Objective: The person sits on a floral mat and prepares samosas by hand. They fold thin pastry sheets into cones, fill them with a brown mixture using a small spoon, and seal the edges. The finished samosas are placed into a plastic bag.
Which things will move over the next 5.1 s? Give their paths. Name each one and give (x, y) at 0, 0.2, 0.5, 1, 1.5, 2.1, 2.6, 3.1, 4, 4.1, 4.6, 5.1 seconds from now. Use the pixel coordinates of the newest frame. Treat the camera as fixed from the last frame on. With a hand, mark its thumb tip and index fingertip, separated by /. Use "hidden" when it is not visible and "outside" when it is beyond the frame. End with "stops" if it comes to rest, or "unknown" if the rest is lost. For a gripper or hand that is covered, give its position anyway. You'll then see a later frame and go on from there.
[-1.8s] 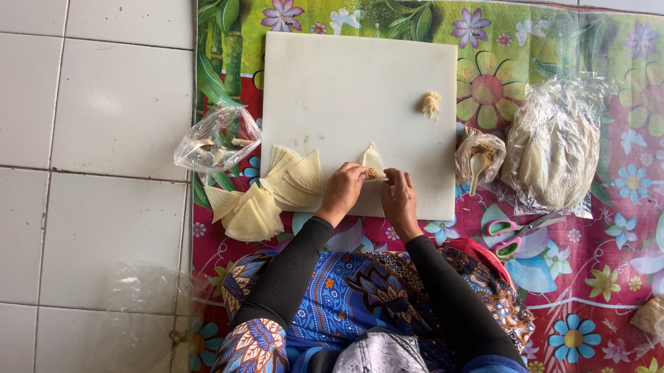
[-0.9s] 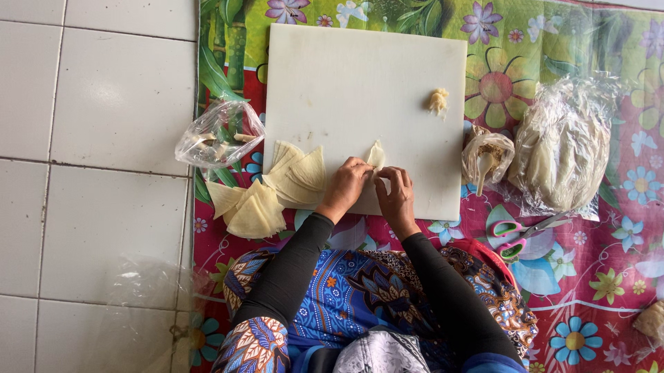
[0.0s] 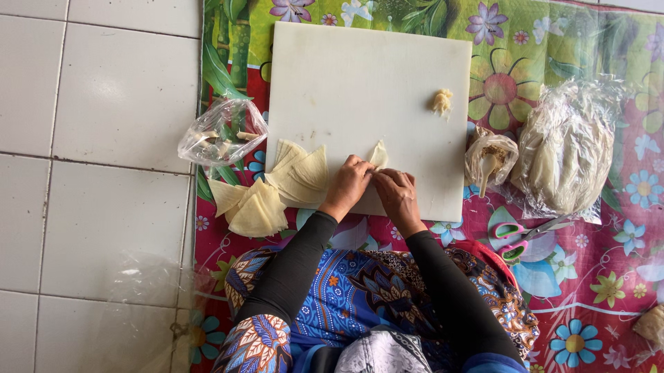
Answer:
triangular pastry sheet with filling: (379, 160) (379, 159) (378, 159) (380, 158) (380, 154) (381, 154) (380, 154) (378, 153) (376, 150) (375, 150) (377, 149) (377, 143)
left hand: (371, 173)/(371, 168) (371, 173)/(372, 168) (372, 173)/(373, 170) (370, 174)/(376, 170) (374, 162)/(372, 159) (373, 168)/(375, 161) (373, 162)/(372, 161) (370, 160)/(367, 157) (367, 157)/(367, 155) (369, 156)/(367, 154) (369, 155)/(369, 152) (362, 141)/(358, 139)
right hand: (375, 182)/(375, 172) (373, 191)/(374, 175) (381, 186)/(377, 175) (385, 178)/(381, 171) (384, 166)/(385, 162) (381, 171)/(380, 166) (380, 170)/(382, 165) (377, 170)/(378, 165) (379, 161)/(374, 158) (378, 163)/(377, 155) (381, 157)/(377, 154) (380, 169)/(380, 141)

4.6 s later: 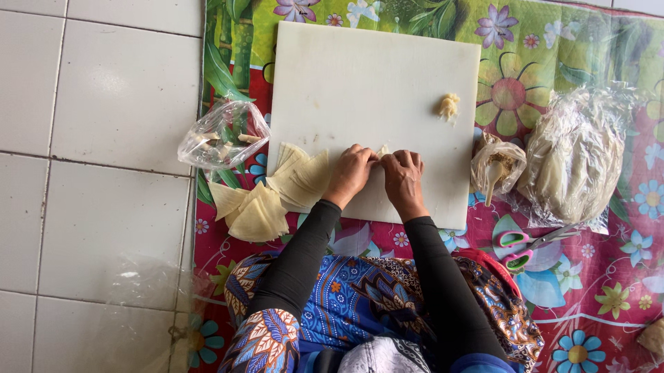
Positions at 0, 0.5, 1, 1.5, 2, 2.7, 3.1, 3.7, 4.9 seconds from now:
triangular pastry sheet with filling: (382, 154) (382, 148) (381, 142) (383, 135) (375, 123) hidden hidden hidden hidden
stack of triangular pastry sheets: (306, 179) (306, 179) (306, 179) (306, 179) (306, 179) (306, 179) (312, 183) (358, 210) (305, 201)
left hand: (373, 161)/(374, 157) (366, 147)/(363, 145) (348, 139)/(345, 135) (334, 139)/(332, 135) (335, 169)/(325, 168) (299, 164)/(295, 159) (307, 171)/(302, 166) (361, 208)/(358, 187) (365, 180)/(355, 184)
right hand: (385, 163)/(382, 160) (384, 174)/(385, 146) (388, 154)/(390, 120) (400, 159)/(391, 133) (377, 128)/(383, 112) (326, 165)/(323, 151) (335, 181)/(337, 172) (363, 210)/(367, 198) (426, 158)/(428, 141)

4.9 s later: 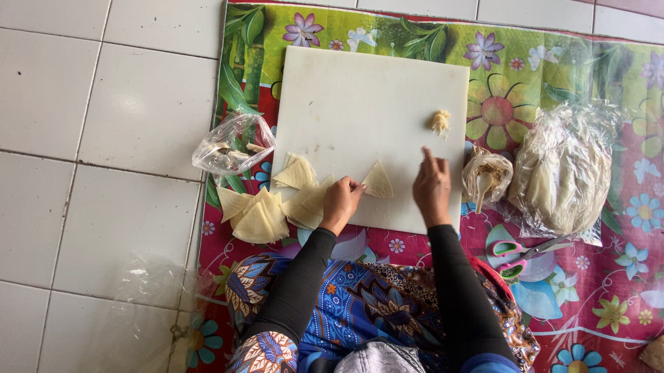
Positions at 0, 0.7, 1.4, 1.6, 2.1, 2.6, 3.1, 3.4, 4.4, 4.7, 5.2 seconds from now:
right hand: (424, 164)/(425, 148) (436, 162)/(422, 149) (392, 183)/(382, 160) (392, 187)/(385, 172) (404, 180)/(388, 169) (448, 159)/(441, 133) (396, 182)/(381, 163) (392, 188)/(377, 163) (489, 192)/(493, 194) (503, 192)/(505, 192) (488, 193)/(492, 195)

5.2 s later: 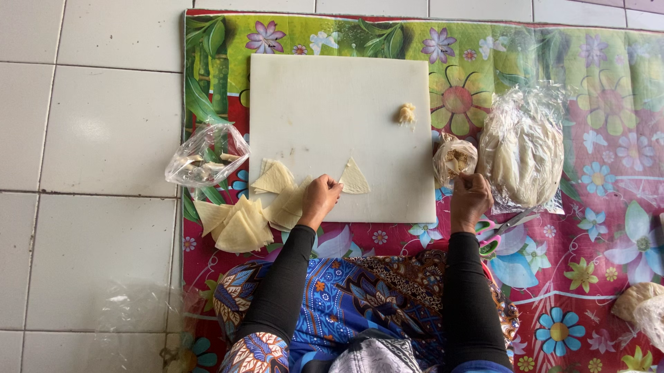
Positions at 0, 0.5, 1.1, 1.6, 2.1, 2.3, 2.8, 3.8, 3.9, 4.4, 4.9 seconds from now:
small wooden spoon: (459, 170) (464, 176) (472, 176) (457, 172) (373, 184) (368, 183) (369, 181) (450, 169) stops
left hand: (342, 184)/(336, 189) (342, 185)/(337, 189) (342, 185)/(337, 189) (342, 184)/(337, 189) (341, 184)/(336, 188) (342, 185)/(337, 189) (338, 180)/(335, 185) (341, 180)/(340, 180) (342, 180)/(340, 180) (346, 184)/(347, 181) (345, 185)/(347, 181)
right hand: (458, 176)/(462, 178) (468, 184)/(470, 188) (480, 187)/(484, 187) (465, 182)/(467, 182) (386, 190)/(387, 187) (379, 192)/(378, 190) (383, 197)/(379, 192) (377, 195)/(381, 183) (371, 194)/(374, 184) (367, 187)/(367, 183) (359, 186)/(364, 177)

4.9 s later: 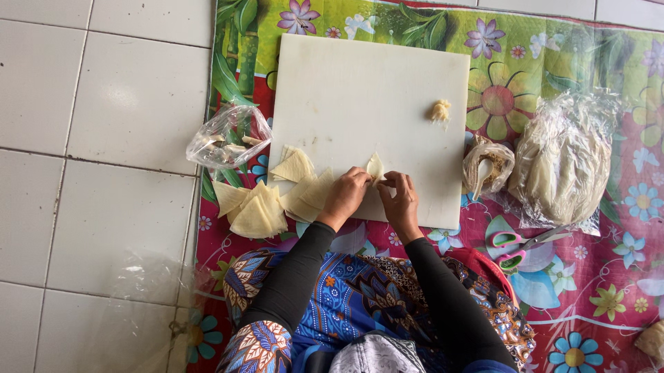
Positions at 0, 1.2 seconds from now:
right hand: (381, 186)/(387, 177) (378, 193)/(371, 182)

